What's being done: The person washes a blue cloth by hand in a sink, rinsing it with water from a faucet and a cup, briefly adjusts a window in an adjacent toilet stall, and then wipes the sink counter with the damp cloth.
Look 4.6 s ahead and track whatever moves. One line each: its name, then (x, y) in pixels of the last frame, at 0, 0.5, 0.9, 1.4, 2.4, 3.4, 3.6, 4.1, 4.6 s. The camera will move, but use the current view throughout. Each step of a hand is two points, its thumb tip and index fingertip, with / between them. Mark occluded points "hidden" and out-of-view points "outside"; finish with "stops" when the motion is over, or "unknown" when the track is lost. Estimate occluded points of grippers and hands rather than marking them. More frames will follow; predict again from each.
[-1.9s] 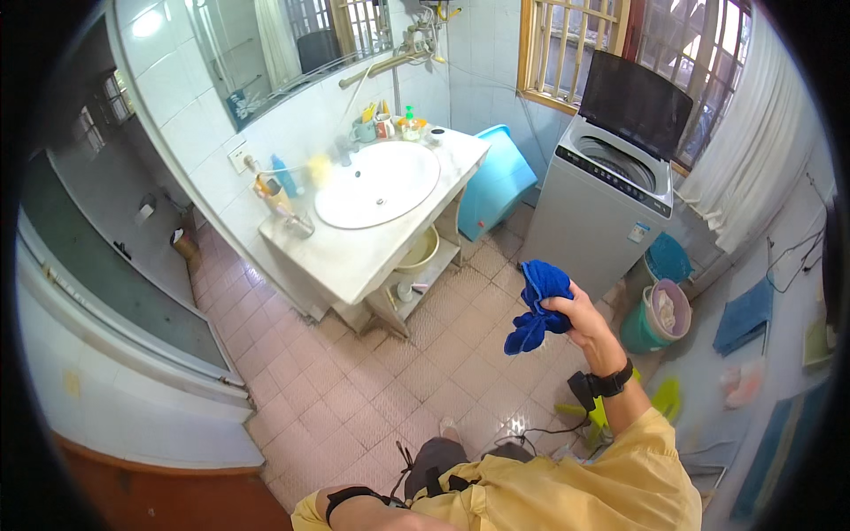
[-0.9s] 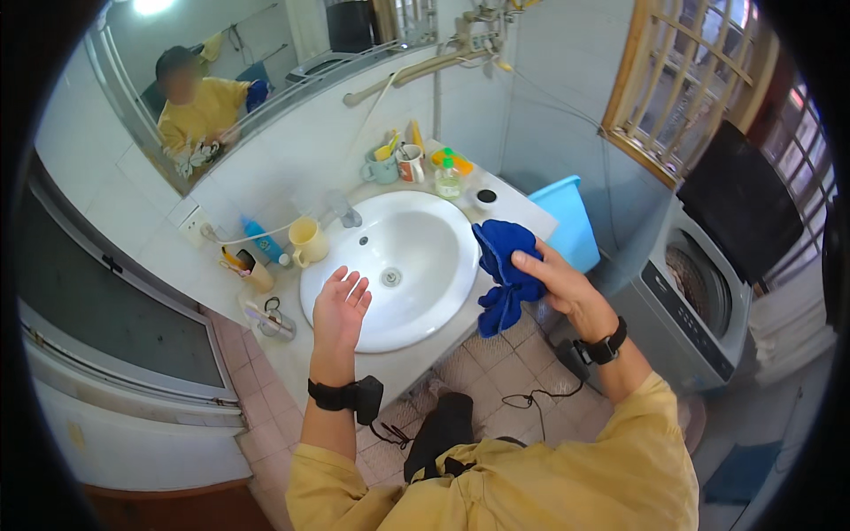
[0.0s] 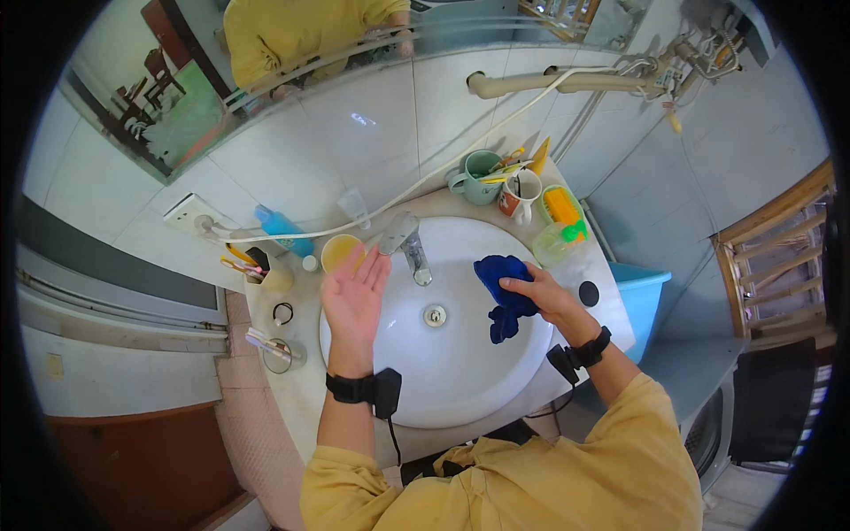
blue cloth: (506, 293) (499, 304) (494, 313) (449, 341) (414, 354) (419, 350) (422, 323) (430, 306) (422, 367)
left hand: (343, 268)/(362, 253) (450, 346)/(438, 323) (447, 343)/(438, 321) (453, 347)/(441, 328) (400, 337)/(413, 336) (402, 339)/(412, 339) (392, 338)/(389, 334) (382, 346)/(382, 342) (371, 357)/(369, 348)
right hand: (505, 281)/(504, 273) (498, 299)/(497, 288) (492, 309)/(491, 298) (450, 318)/(452, 331) (420, 348)/(423, 340) (420, 347)/(421, 335) (438, 322)/(436, 312) (450, 305)/(446, 299) (424, 398)/(418, 388)

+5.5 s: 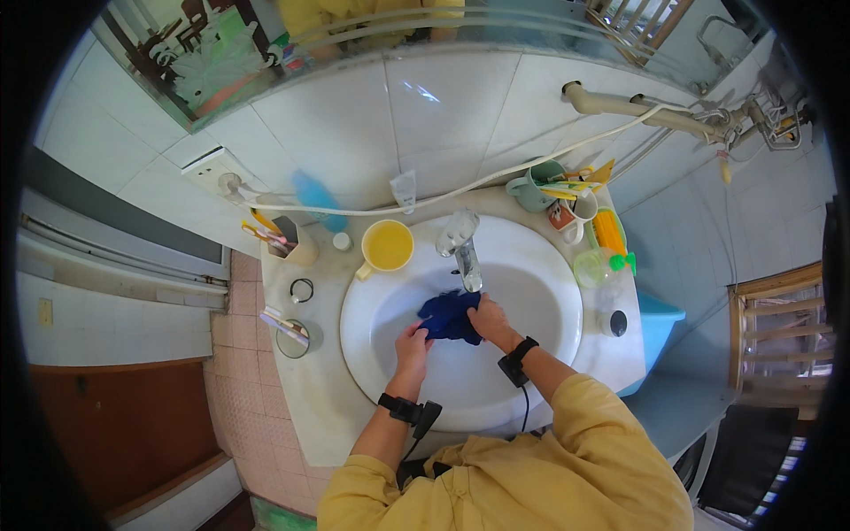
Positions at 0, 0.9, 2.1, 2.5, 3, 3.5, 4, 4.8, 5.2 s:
blue cloth: (450, 317) (431, 336) (437, 336) (431, 324) (429, 338) (449, 323) (445, 331) (441, 319) (431, 343)
left hand: (428, 327)/(422, 319) (421, 321)/(440, 321) (431, 329)/(444, 327) (414, 336)/(406, 328) (421, 317)/(438, 317) (425, 326)/(412, 313) (421, 331)/(417, 331) (418, 338)/(401, 326) (428, 329)/(431, 324)
right hand: (469, 312)/(481, 300) (439, 340)/(446, 326) (442, 343)/(446, 325) (459, 337)/(452, 314) (434, 355)/(438, 336) (477, 309)/(480, 295) (446, 341)/(442, 328) (461, 334)/(458, 315) (441, 358)/(431, 347)

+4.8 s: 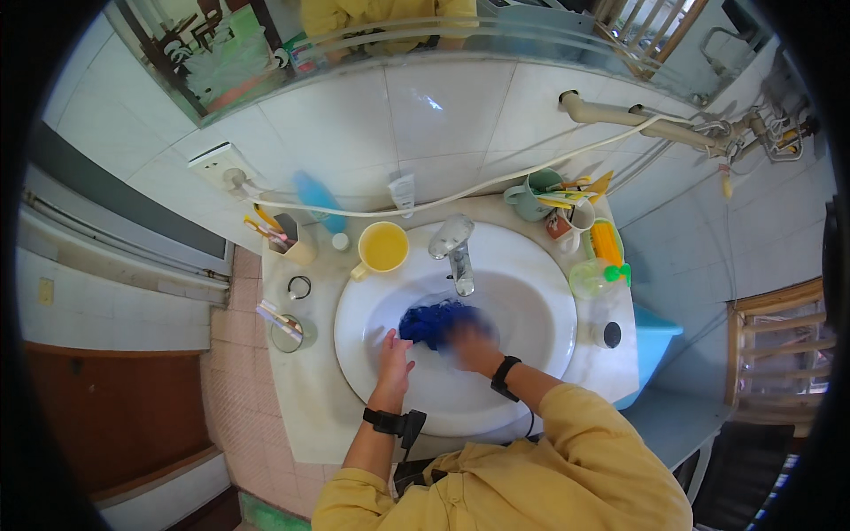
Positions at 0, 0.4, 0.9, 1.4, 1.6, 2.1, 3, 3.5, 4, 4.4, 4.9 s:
blue cloth: (436, 324) (423, 346) (444, 325) (435, 335) (414, 353) (443, 331) (432, 346) (441, 324) (422, 343) (435, 333) (430, 327)
left hand: (411, 340)/(396, 328) (421, 332)/(425, 327) (408, 333)/(401, 326) (419, 334)/(423, 334) (418, 328)/(436, 330) (411, 336)/(402, 324) (423, 338)/(438, 334) (410, 336)/(396, 326) (413, 326)/(429, 327) (422, 343)/(418, 331) (437, 360)/(418, 328)
right hand: (455, 340)/(453, 320) (432, 361)/(423, 350) (472, 327)/(472, 322) (436, 349)/(437, 341) (423, 361)/(426, 349) (484, 318)/(483, 309) (440, 353)/(443, 343) (458, 342)/(456, 325) (424, 362)/(422, 342) (458, 331)/(455, 321) (443, 345)/(440, 337)

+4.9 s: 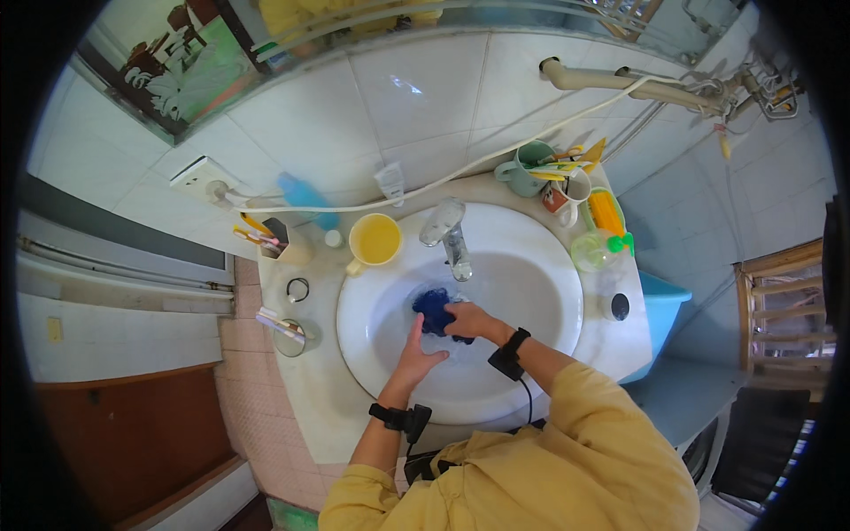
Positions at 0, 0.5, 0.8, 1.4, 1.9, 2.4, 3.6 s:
blue cloth: (436, 313) (407, 342) (411, 346) (440, 350) (433, 352) (427, 338) (440, 359)
left hand: (446, 348)/(423, 316) (405, 355)/(393, 330) (407, 360)/(398, 330) (425, 362)/(428, 324) (412, 338)/(428, 318) (430, 311)/(430, 315) (432, 336)/(427, 336)
right hand: (451, 331)/(447, 322) (473, 323)/(464, 307) (478, 327)/(467, 304) (454, 316)/(429, 340) (438, 355)/(425, 364) (425, 341)/(418, 345) (443, 370)/(454, 354)

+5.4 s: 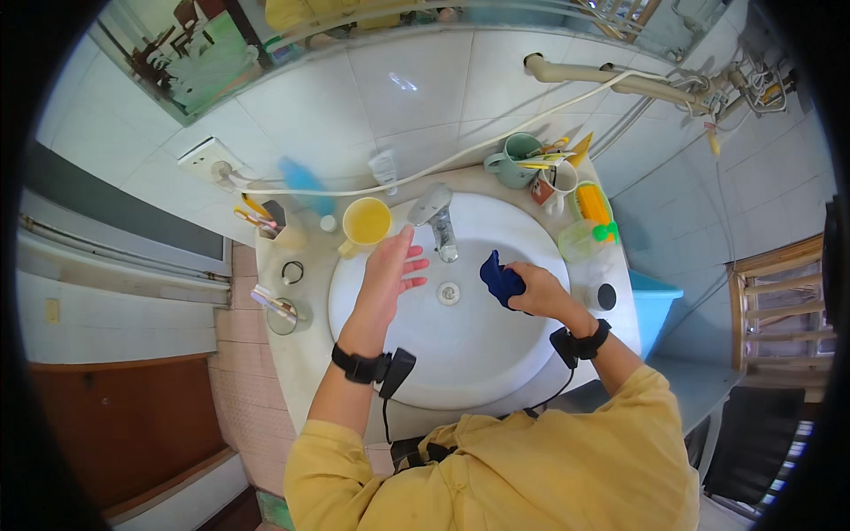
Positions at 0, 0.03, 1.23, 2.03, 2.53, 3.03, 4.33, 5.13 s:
blue cloth: (501, 280) (502, 280) (526, 305) (519, 313) (513, 318) (519, 319) (461, 295) (536, 274)
left hand: (406, 234)/(412, 240) (410, 224)/(415, 233) (411, 254)/(420, 263) (447, 303)/(445, 293) (435, 300)/(431, 287) (431, 301)/(428, 289) (462, 300)/(449, 286) (450, 308)/(445, 295)
right hand: (512, 298)/(508, 269) (513, 299)/(508, 269) (534, 322)/(530, 293) (528, 332)/(524, 306) (520, 337)/(516, 308) (523, 335)/(520, 311) (477, 261)/(433, 258) (559, 247)/(508, 236)

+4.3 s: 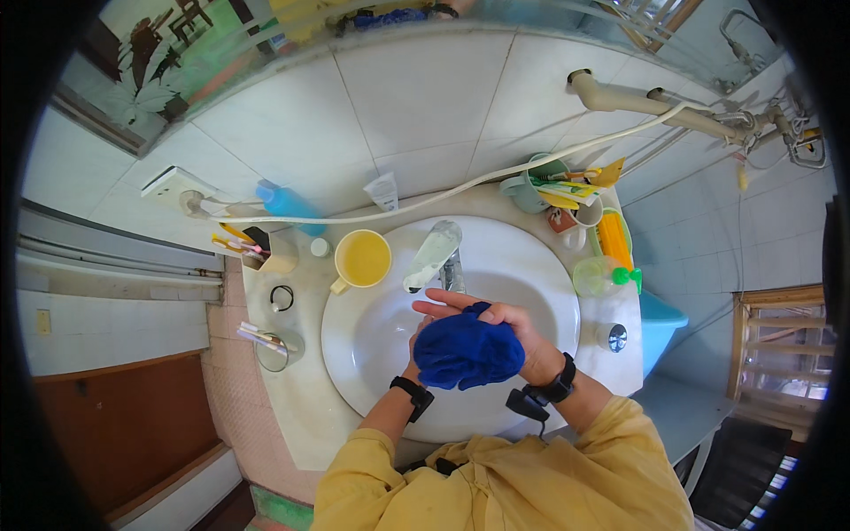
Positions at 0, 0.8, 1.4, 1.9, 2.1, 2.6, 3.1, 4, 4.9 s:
blue cloth: (467, 349) (551, 327) (546, 330) (543, 330) (530, 331) (509, 333) (422, 302) (450, 324) (438, 344)
left hand: (465, 333)/(451, 315) (450, 331)/(446, 318) (457, 342)/(454, 328) (457, 346)/(453, 325) (457, 323)/(451, 318) (434, 313)/(430, 311) (385, 328)/(382, 321) (421, 337)/(416, 329) (416, 337)/(421, 333)
right hand: (488, 316)/(437, 301) (580, 301)/(522, 279) (570, 305)/(534, 292) (580, 298)/(543, 299) (557, 311)/(533, 299) (498, 373)/(495, 358) (435, 304)/(438, 290) (482, 316)/(477, 312) (464, 341)/(467, 332)

